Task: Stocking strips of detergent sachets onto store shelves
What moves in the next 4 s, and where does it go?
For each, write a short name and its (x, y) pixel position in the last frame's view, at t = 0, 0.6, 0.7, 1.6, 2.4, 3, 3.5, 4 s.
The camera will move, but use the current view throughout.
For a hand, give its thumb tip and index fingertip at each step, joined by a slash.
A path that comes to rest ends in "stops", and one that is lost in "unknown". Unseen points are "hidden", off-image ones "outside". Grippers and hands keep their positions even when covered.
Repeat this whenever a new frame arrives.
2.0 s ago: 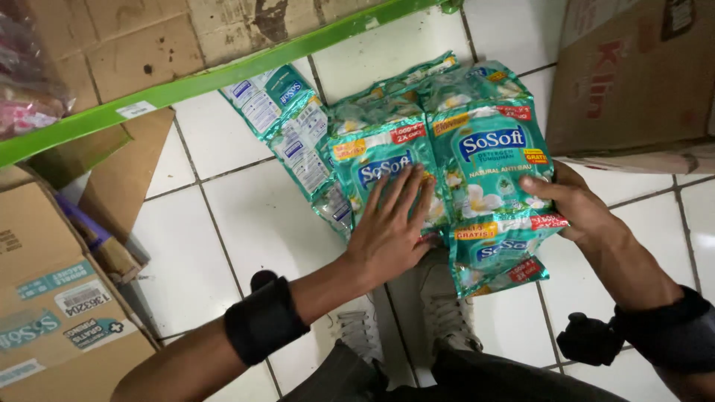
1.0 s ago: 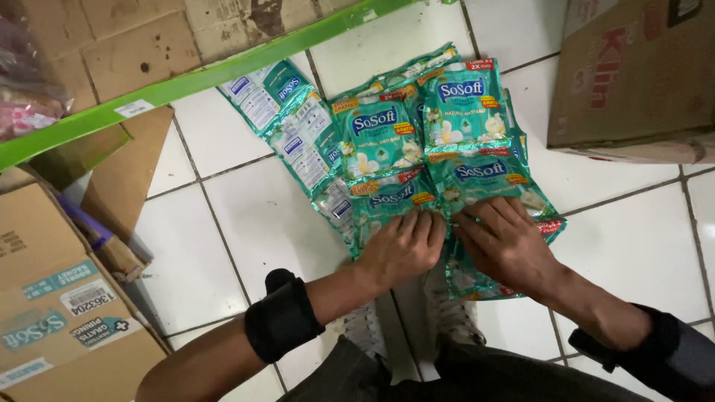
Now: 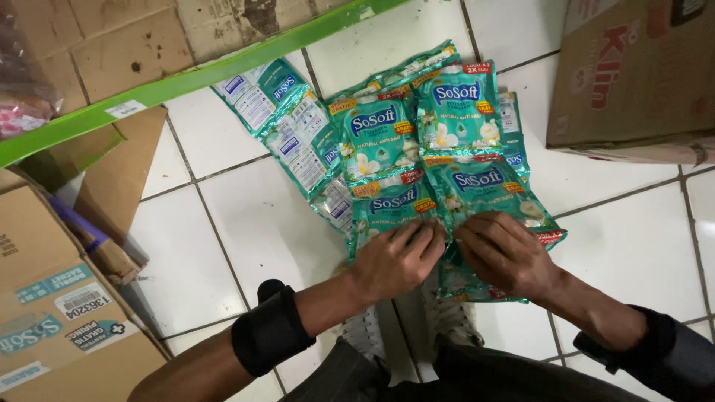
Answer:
green SoSoft sachet strip: (475, 173) (472, 179) (472, 179) (477, 177) (486, 182) (481, 180) (479, 192) (523, 161)
green SoSoft sachet strip: (387, 179) (388, 181) (389, 181) (387, 182) (377, 187) (325, 199) (342, 230) (342, 230)
left hand: (431, 245)/(436, 226) (427, 251)/(437, 233) (420, 252)/(435, 228) (432, 235)/(431, 222) (386, 177)/(357, 154) (290, 192)/(284, 171) (239, 230)/(218, 216) (286, 101)/(279, 69)
right hand: (465, 243)/(460, 230) (465, 245)/(459, 232) (469, 242)/(464, 230) (461, 230)/(459, 219) (478, 176)/(497, 159) (479, 178)/(515, 139) (497, 184)/(508, 179) (571, 2)/(571, 1)

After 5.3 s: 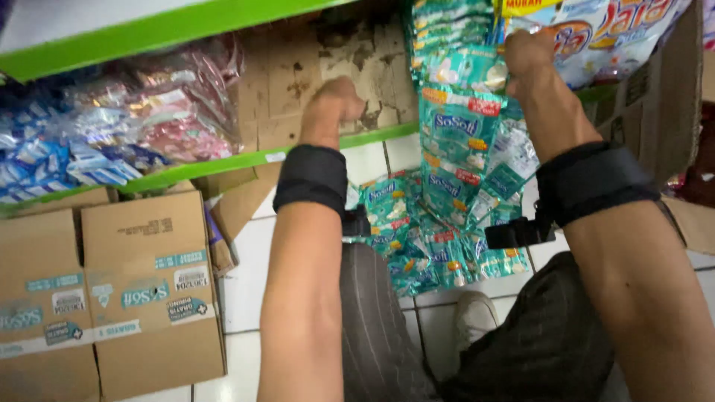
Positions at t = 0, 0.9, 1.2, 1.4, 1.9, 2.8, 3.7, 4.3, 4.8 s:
green SoSoft sachet strip: (460, 128) (436, 124) (436, 123) (435, 124) (436, 123) (441, 95) (447, 112) (418, 126) (435, 88)
left hand: (353, 107)/(345, 102) (373, 101)/(367, 91) (391, 95)/(383, 93) (395, 97)/(381, 97) (392, 97)/(381, 92) (417, 40)/(423, 32) (421, 105)/(434, 85) (390, 69)/(397, 71) (419, 119)/(426, 94)
right hand: (509, 83)/(513, 60) (475, 24)/(472, 28) (472, 27)/(465, 33) (472, 28)/(468, 34) (476, 29)/(472, 38) (484, 3)/outside (491, 13)/(468, 24) (440, 99)/(449, 106) (462, 31)/(452, 35)

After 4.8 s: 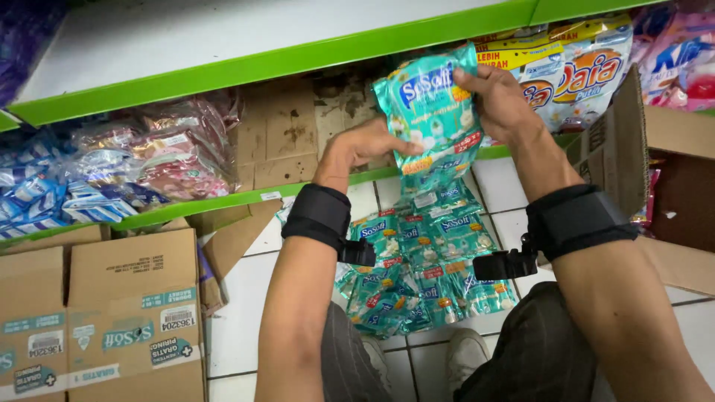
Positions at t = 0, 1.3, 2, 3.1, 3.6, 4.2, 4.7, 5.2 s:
green SoSoft sachet strip: (431, 123) (427, 123) (431, 134) (438, 93) (411, 44) (365, 37) (374, 53) (429, 40)
left hand: (417, 149)/(423, 128) (402, 81)/(399, 64) (422, 93)/(416, 75) (421, 81)/(414, 59) (399, 10)/outside outside outside (395, 28)/(394, 18)
right hand: (454, 77)/(445, 79) (444, 67)/(441, 59) (454, 56)/(457, 65) (463, 25)/(457, 24) (431, 87)/(430, 71) (428, 166)/(435, 161) (443, 121)/(441, 121) (484, 18)/(473, 12)

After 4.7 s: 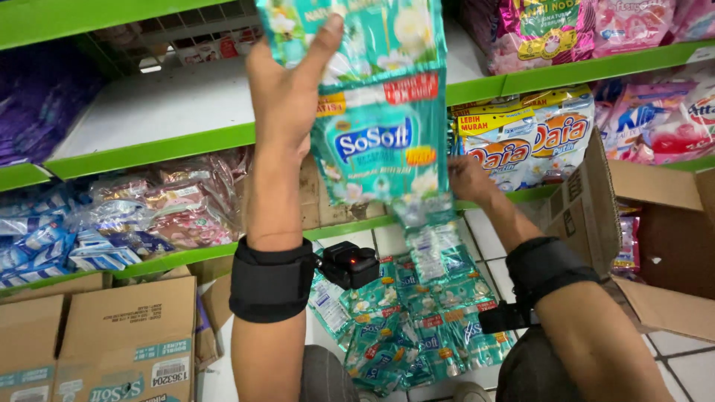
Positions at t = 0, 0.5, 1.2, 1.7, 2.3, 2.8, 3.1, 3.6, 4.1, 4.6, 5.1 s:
green SoSoft sachet strip: (378, 123) (423, 114) (429, 144) (433, 135) (387, 123) (396, 120) (393, 119) (387, 108) (379, 107) (447, 118) (470, 123)
left hand: (333, 26)/(330, 20) (396, 107)/(394, 98) (402, 125)/(401, 112) (380, 145)/(384, 140) (331, 77)/(350, 62) (343, 80)/(356, 72) (340, 78)/(351, 75) (343, 47)/(353, 48) (312, 44)/(333, 32) (371, 115)/(376, 110) (395, 149)/(406, 123)
right hand: (438, 177)/(436, 176) (468, 97)/(459, 93) (465, 91)/(459, 88) (513, 58)/(505, 47) (454, 116)/(442, 107) (442, 100)/(430, 90) (444, 100)/(434, 92) (420, 168)/(412, 157) (444, 184)/(439, 167) (595, 34)/(582, 41) (599, 11)/outside

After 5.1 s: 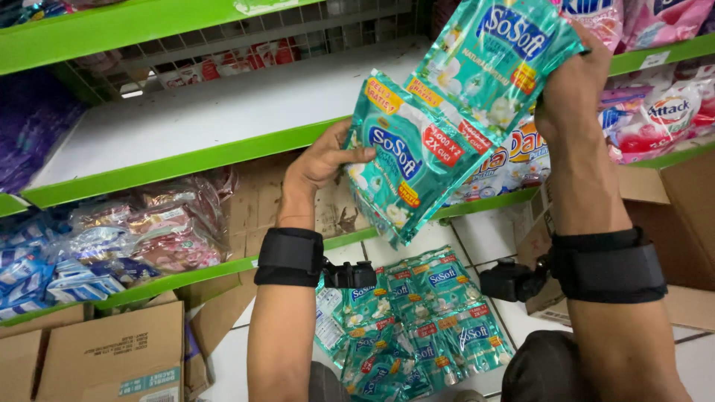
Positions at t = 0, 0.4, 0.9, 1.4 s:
green SoSoft sachet strip: (441, 128) (449, 139) (402, 112) (429, 163)
left hand: (374, 157)/(382, 132) (389, 162)/(396, 111) (373, 93)/(360, 59) (418, 154)/(374, 143)
right hand: (546, 23)/(544, 5) (555, 26)/(554, 1) (455, 114)/(441, 112) (445, 152)/(442, 135)

